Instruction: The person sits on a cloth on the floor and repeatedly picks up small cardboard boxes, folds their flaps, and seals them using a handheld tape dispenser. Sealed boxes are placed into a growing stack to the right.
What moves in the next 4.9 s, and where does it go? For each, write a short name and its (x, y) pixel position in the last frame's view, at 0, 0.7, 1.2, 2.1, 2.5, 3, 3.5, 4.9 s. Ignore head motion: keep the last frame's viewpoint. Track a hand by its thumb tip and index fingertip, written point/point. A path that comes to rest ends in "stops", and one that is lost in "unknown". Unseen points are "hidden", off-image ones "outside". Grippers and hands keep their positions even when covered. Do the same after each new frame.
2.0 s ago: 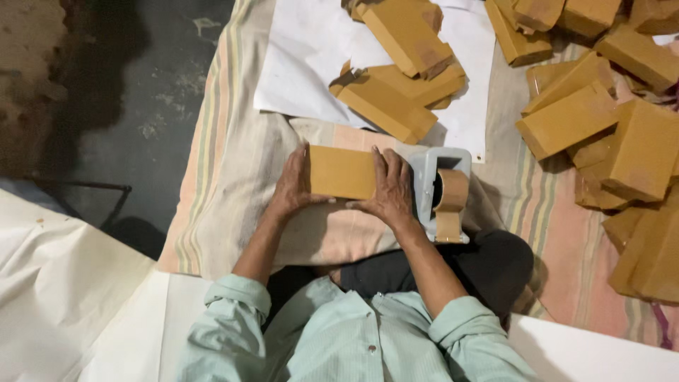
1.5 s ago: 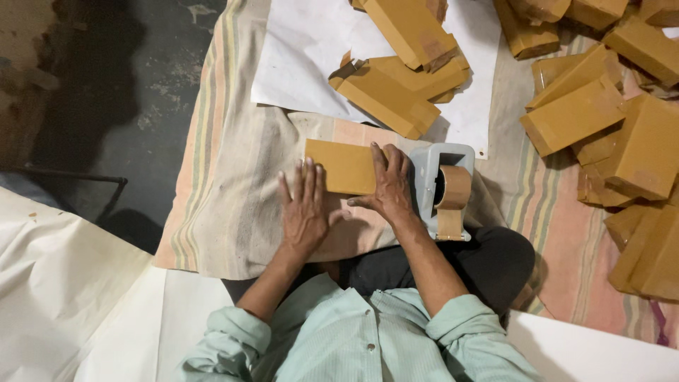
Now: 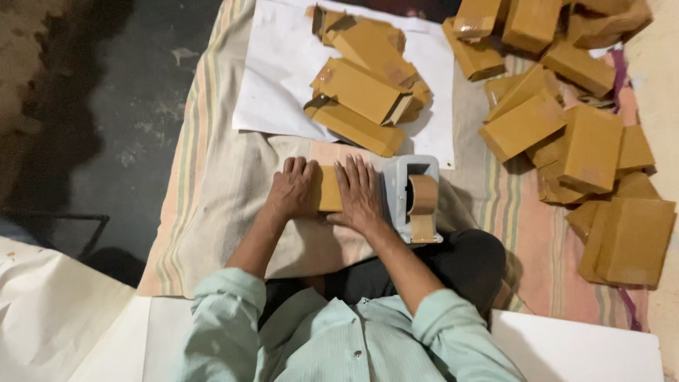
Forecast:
brown cardboard box: (327, 189) (417, 219) (522, 210) (533, 146) (542, 34) stops
brown cardboard box: (356, 127) (356, 127) (356, 127) (356, 127) (356, 127) (356, 127) (358, 112) (326, 188)
left hand: (320, 217)/(312, 165) (323, 250)/(296, 203) (336, 264)/(336, 253) (333, 261)/(331, 252) (330, 263)/(329, 253) (333, 212)/(333, 215) (347, 118)/(348, 128) (321, 225)/(331, 157)
right hand: (328, 216)/(339, 160) (461, 246)/(453, 236) (532, 246)/(522, 238) (542, 184)/(540, 180) (523, 160)/(522, 156) (451, 233)/(453, 239) (445, 233)/(448, 238) (458, 232)/(460, 239)

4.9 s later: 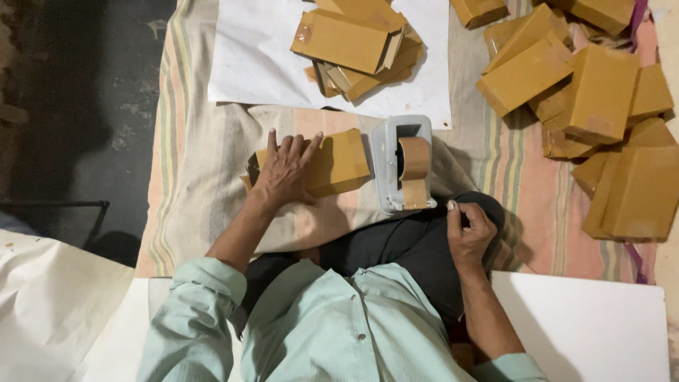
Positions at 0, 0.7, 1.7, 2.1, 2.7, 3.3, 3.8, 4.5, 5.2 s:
brown cardboard box: (313, 167) (317, 211) (332, 235) (334, 235) (334, 234) (336, 242) (338, 239) (332, 233) (333, 231)
strip of brown tape: hidden hidden hidden hidden hidden hidden (405, 189) (406, 196) (409, 223)
left hand: (313, 205)/(317, 133) (298, 234)/(325, 199) (302, 189)/(316, 190) (304, 189)/(302, 179) (310, 190)/(313, 181) (319, 188)/(316, 197) (337, 205)/(331, 191) (370, 219)/(390, 194) (364, 219)/(394, 192)
right hand: (454, 202)/(456, 208) (367, 211)/(385, 166) (361, 181)/(351, 191) (365, 179)/(353, 166) (353, 176)/(346, 184) (351, 188)/(339, 194) (363, 199)/(363, 185) (408, 192)/(414, 195) (413, 218)/(410, 233)

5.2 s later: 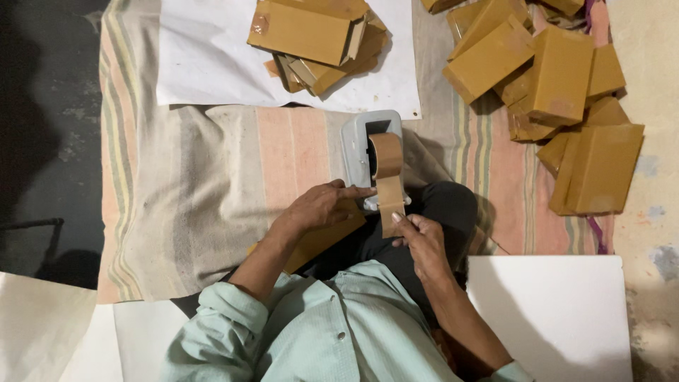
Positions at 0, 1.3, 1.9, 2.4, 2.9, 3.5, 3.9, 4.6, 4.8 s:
brown cardboard box: (315, 236) (300, 250) (302, 250) (302, 249) (282, 249) (274, 249) (274, 233) (322, 248) (329, 251)
strip of brown tape: (393, 220) (341, 241) (326, 249) (316, 250) hidden hidden hidden hidden hidden
left hand: (346, 219)/(374, 189) (323, 254)/(302, 219) (307, 263)/(316, 238) (297, 265)/(303, 242) (276, 280)/(279, 237) (272, 218)/(260, 198) (225, 208)/(243, 211) (309, 227)/(265, 202) (317, 230)/(285, 216)
right hand: (396, 214)/(394, 229) (347, 231)/(341, 239) (326, 238)/(329, 254) (321, 237)/(318, 244) (287, 253)/(292, 211) (291, 256)/(292, 214) (322, 249)/(318, 202) (346, 233)/(352, 188) (351, 221)/(345, 201)

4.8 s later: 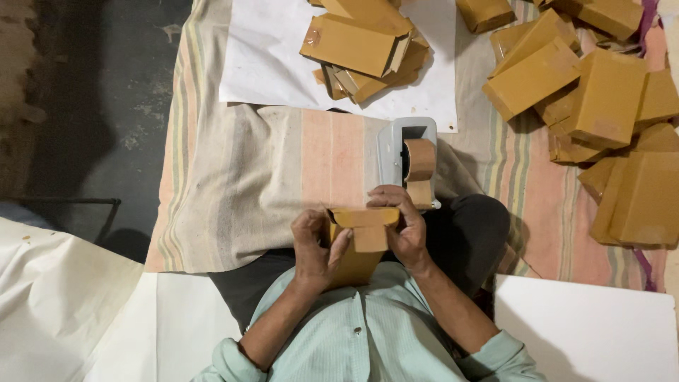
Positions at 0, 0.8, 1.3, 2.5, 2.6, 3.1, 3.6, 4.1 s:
brown cardboard box: (355, 247) (352, 250) (350, 252) (346, 257) (345, 257) (328, 167) (332, 168) (336, 172)
left hand: (346, 228)/(318, 210) (351, 195)/(351, 188) (351, 211)/(358, 202) (349, 231)/(352, 215) (350, 233)/(354, 215) (288, 166)/(270, 154) (267, 159)/(269, 144) (307, 165)/(292, 139)
right hand: (379, 220)/(375, 202) (375, 208)/(365, 197) (369, 202)/(361, 202) (364, 218)/(352, 207) (364, 218)/(355, 203) (352, 202)/(368, 171) (349, 188)/(371, 160) (324, 215)/(358, 174)

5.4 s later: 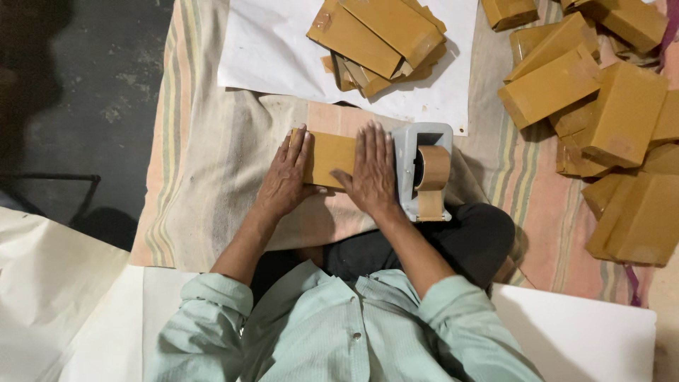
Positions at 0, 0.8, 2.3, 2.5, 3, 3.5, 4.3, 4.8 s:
brown cardboard box: (334, 160) (334, 161) (333, 161) (336, 163) (333, 156) (331, 160) (339, 169) (349, 218)
left hand: (322, 196)/(305, 134) (322, 195)/(302, 126) (293, 159)/(280, 140) (301, 161)/(284, 134) (326, 137)/(309, 139) (325, 154)/(311, 142) (303, 146)/(293, 144) (293, 192)/(291, 171)
right hand: (328, 170)/(362, 128) (324, 195)/(351, 136) (348, 180)/(381, 150) (347, 181)/(375, 152) (334, 167)/(346, 134) (334, 163)/(343, 141) (356, 185)/(389, 155) (399, 236)/(398, 210)

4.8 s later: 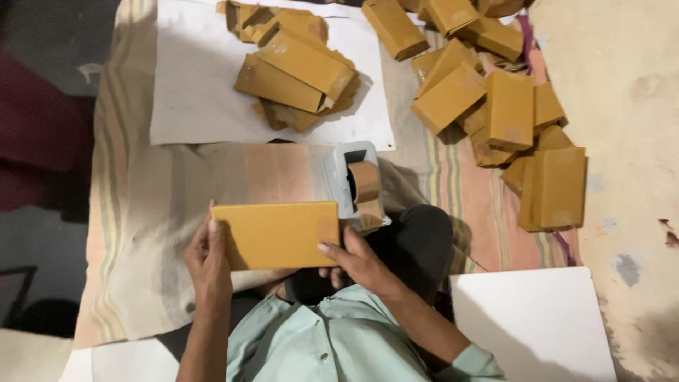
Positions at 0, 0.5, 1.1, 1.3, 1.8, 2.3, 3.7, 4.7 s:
brown cardboard box: (276, 236) (454, 92) (476, 67) (453, 71) stops
brown cardboard box with open flaps: (279, 85) (279, 85) (279, 85) (279, 85) (279, 85) (256, 100) (235, 175) (268, 282)
left hand: (217, 222)/(215, 206) (259, 243)/(261, 241) (255, 245)/(257, 249) (256, 245)/(258, 248) (259, 223)/(256, 221) (260, 229)/(253, 221) (231, 214)/(233, 217) (229, 246)/(239, 224)
right hand: (325, 241)/(323, 220) (478, 119)/(469, 119) (457, 102)/(437, 114) (429, 130)/(418, 127) (301, 222)/(291, 217) (286, 130)/(289, 124) (285, 168)/(289, 168) (281, 238)/(279, 221)

